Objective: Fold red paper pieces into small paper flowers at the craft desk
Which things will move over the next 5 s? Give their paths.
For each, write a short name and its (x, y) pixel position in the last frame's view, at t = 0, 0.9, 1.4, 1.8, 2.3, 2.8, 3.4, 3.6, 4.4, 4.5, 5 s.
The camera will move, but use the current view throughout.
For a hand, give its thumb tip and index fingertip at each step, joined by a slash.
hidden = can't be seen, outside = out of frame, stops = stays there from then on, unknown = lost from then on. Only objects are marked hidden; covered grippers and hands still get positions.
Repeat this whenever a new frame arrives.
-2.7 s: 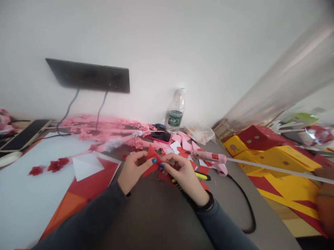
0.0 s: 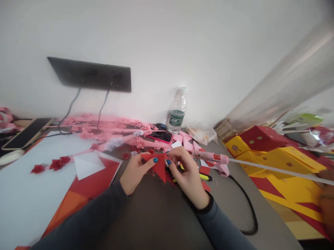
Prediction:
folded red paper piece: (158, 164) (157, 165) (155, 160) (155, 160) (155, 164) (158, 168) (158, 172) (159, 168) (160, 170) (161, 171) (160, 173)
left hand: (160, 158)/(158, 161) (158, 157)/(157, 157) (162, 162)/(158, 164) (161, 162)/(161, 158) (159, 164)/(159, 166) (159, 164)/(159, 168) (161, 166)/(160, 169) (165, 168)/(160, 165) (166, 167)/(164, 165) (166, 167)/(165, 168) (167, 169)/(165, 176)
right hand: (169, 160)/(166, 159) (165, 166)/(161, 167) (166, 162)/(168, 167) (164, 161)/(167, 161) (163, 162)/(166, 168) (163, 162)/(166, 169) (164, 163)/(166, 172) (166, 160)/(169, 171) stops

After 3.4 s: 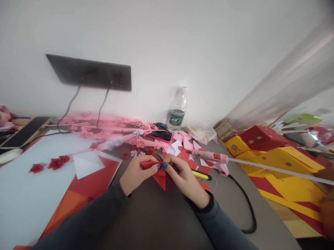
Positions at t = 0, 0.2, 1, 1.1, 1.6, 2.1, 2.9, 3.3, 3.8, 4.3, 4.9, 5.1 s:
folded red paper piece: (158, 171) (159, 167) (160, 169) (161, 170) (160, 172) (163, 169) (155, 171) (152, 167) (152, 167) (150, 163) (153, 161) (153, 161)
left hand: (161, 165)/(160, 169) (165, 167)/(160, 164) (166, 166)/(164, 164) (167, 166)/(165, 168) (168, 168)/(165, 175) (165, 175)/(163, 186) (162, 163)/(165, 170) (158, 160)/(161, 166) (157, 160)/(158, 171) (157, 160)/(156, 170) (156, 160)/(158, 166) (157, 159)/(159, 166)
right hand: (164, 162)/(166, 171) (166, 159)/(169, 170) (168, 159)/(171, 169) (169, 158)/(172, 169) (167, 160)/(171, 170) (172, 158)/(175, 168) (167, 162)/(167, 169) (160, 168)/(164, 172) (161, 166)/(164, 171) (162, 165)/(163, 166) (164, 162)/(165, 166) (164, 160)/(165, 165)

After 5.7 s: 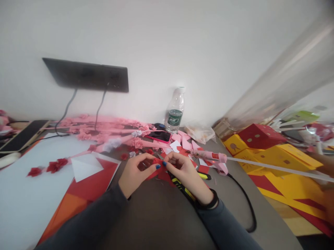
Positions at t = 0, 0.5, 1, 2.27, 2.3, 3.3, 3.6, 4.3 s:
left hand: (157, 163)/(156, 162) (154, 158)/(154, 166) (156, 162)/(161, 162) (158, 161)/(163, 160) (158, 161)/(163, 160) (157, 163)/(160, 165) (157, 162)/(160, 165) (154, 159)/(158, 162)
right hand: (163, 163)/(165, 164) (162, 161)/(164, 165) (164, 162)/(164, 164) (163, 163)/(164, 164) (163, 163)/(164, 164) (162, 162)/(164, 166) (162, 162)/(164, 165) (156, 168)/(161, 174)

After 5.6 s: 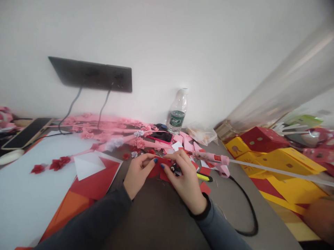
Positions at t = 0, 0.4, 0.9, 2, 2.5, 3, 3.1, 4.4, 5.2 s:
left hand: (159, 159)/(160, 159) (157, 159)/(160, 158) (156, 158)/(159, 156) (162, 162)/(159, 157) (159, 159)/(154, 154) (161, 163)/(158, 157) (161, 163)/(158, 158) (164, 165)/(160, 165) (157, 162)/(155, 157)
right hand: (165, 163)/(163, 159) (165, 163)/(160, 156) (165, 162)/(160, 155) (167, 161)/(162, 160) (172, 163)/(160, 157) (164, 162)/(170, 169) (163, 163)/(170, 169) (161, 166)/(165, 172) (166, 164)/(171, 167)

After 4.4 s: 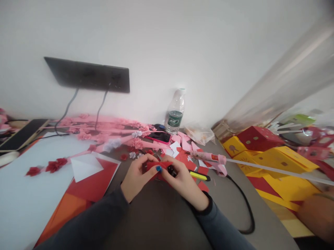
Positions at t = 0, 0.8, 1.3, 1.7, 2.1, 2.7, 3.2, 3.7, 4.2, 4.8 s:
folded red paper piece: (159, 166) (162, 162) (162, 162) (163, 164) (161, 165) (159, 166) (157, 166) (156, 163) (161, 157) (160, 161)
left hand: (161, 165)/(158, 165) (155, 162)/(152, 157) (157, 163)/(157, 159) (154, 163)/(158, 158) (150, 167)/(154, 155) (150, 168)/(152, 155) (150, 166)/(154, 156) (150, 160)/(153, 154) (144, 159)/(152, 155) (158, 157)/(154, 169)
right hand: (159, 167)/(162, 173) (164, 165)/(169, 168) (159, 165)/(165, 167) (160, 165)/(166, 167) (160, 167)/(164, 171) (160, 169)/(164, 174) (158, 170)/(163, 177) (159, 171)/(164, 174) (163, 160)/(166, 164) (162, 160)/(165, 166)

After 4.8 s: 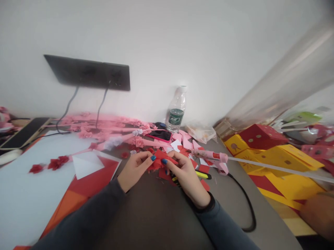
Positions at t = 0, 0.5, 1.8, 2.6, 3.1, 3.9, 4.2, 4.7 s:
folded red paper piece: (160, 159) (161, 159) (162, 160) (159, 161) (156, 160) (158, 163) (159, 163) (158, 167)
left hand: (158, 155)/(155, 167) (156, 160)/(154, 167) (158, 161)/(152, 173) (164, 167)/(162, 170) (158, 158)/(160, 161) (160, 160)/(164, 159) (161, 162)/(165, 159) (161, 166)/(165, 161)
right hand: (163, 158)/(166, 164) (163, 158)/(167, 164) (161, 161)/(165, 167) (162, 158)/(164, 167) (162, 163)/(160, 155) (160, 168)/(158, 162) (164, 163)/(163, 164) (164, 160)/(167, 167)

